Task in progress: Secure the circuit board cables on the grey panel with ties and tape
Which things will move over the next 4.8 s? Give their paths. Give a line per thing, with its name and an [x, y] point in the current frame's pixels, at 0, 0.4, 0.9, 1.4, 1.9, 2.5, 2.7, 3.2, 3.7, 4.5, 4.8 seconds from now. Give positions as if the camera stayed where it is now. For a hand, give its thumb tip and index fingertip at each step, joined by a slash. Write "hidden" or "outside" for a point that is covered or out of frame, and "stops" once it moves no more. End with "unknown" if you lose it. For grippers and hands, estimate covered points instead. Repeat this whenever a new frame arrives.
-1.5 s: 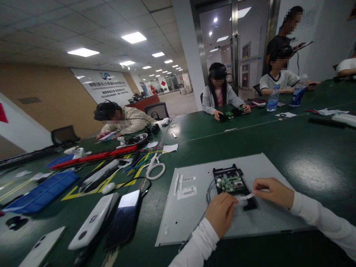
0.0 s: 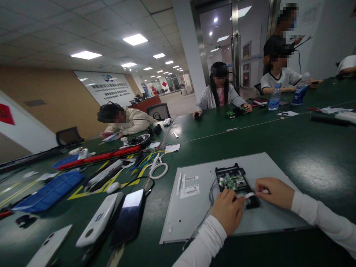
left hand: [242, 207]/[247, 199] [241, 208]/[246, 199] [237, 207]/[242, 202] [243, 215]/[252, 205] [242, 216]/[251, 207] [241, 213]/[248, 204] [241, 212]/[247, 204] [242, 215]/[252, 205] [240, 213]/[246, 207] [239, 215]/[242, 210] [218, 197]/[222, 191]
right hand: [258, 194]/[260, 194] [260, 194]/[261, 191] [270, 190]/[264, 188] [268, 190]/[261, 190] [270, 194]/[261, 194] [274, 192]/[268, 193] [275, 189]/[271, 191] [268, 192]/[265, 194] [269, 192]/[268, 193] [271, 192]/[270, 194] [270, 189]/[269, 192]

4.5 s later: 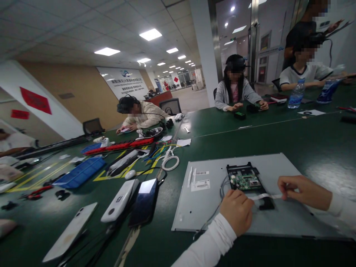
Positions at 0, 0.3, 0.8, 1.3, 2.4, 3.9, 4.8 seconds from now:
white tape strip: [190, 177] [190, 177] [190, 177] [191, 174] [189, 182] [221, 195] [221, 192]
left hand: [250, 211]/[254, 207] [230, 192]/[234, 186] [187, 177]/[187, 173] [190, 180]/[189, 173] [190, 182]/[189, 181] [220, 202]/[223, 201] [214, 190]/[214, 184]
right hand: [287, 193]/[286, 195] [287, 189]/[285, 193] [287, 192]/[284, 195] [287, 194]/[283, 196] [285, 193]/[284, 197] [229, 198]/[225, 189] [238, 193]/[236, 195]

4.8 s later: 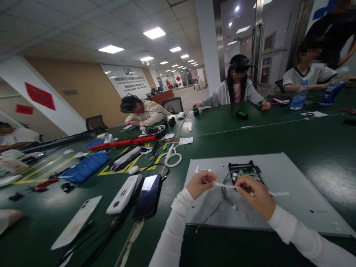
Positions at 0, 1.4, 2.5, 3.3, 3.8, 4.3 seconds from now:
right hand: [239, 188]/[238, 190] [239, 196]/[232, 195] [237, 196]/[232, 197] [238, 199]/[231, 198] [239, 201]/[232, 199] [240, 201]/[229, 195]

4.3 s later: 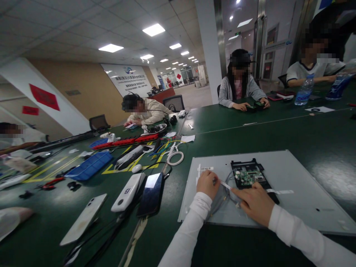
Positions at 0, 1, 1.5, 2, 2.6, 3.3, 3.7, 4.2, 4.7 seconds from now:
white tape strip: [199, 171] [199, 169] [198, 170] [197, 169] [199, 168] [234, 181] [238, 184] [241, 177] [234, 167]
left hand: [218, 181]/[218, 180] [202, 175]/[201, 168] [200, 173]/[199, 165] [197, 169]/[199, 166] [199, 169]/[202, 166] [231, 191]/[238, 177] [232, 193]/[240, 181] [234, 191]/[241, 177] [222, 181]/[224, 168]
right hand: [242, 199]/[232, 193] [244, 199]/[242, 203] [243, 200]/[241, 204] [243, 200]/[242, 203] [243, 201]/[241, 205] [241, 190]/[237, 176] [243, 187]/[239, 180] [249, 181]/[247, 179] [249, 162]/[249, 159]

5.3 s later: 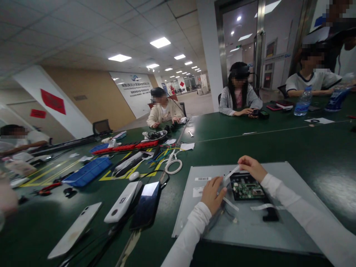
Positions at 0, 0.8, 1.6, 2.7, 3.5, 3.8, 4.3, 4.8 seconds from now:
right hand: [240, 166]/[240, 164] [239, 166]/[240, 165] [242, 168]/[238, 169] [241, 171]/[236, 173] stops

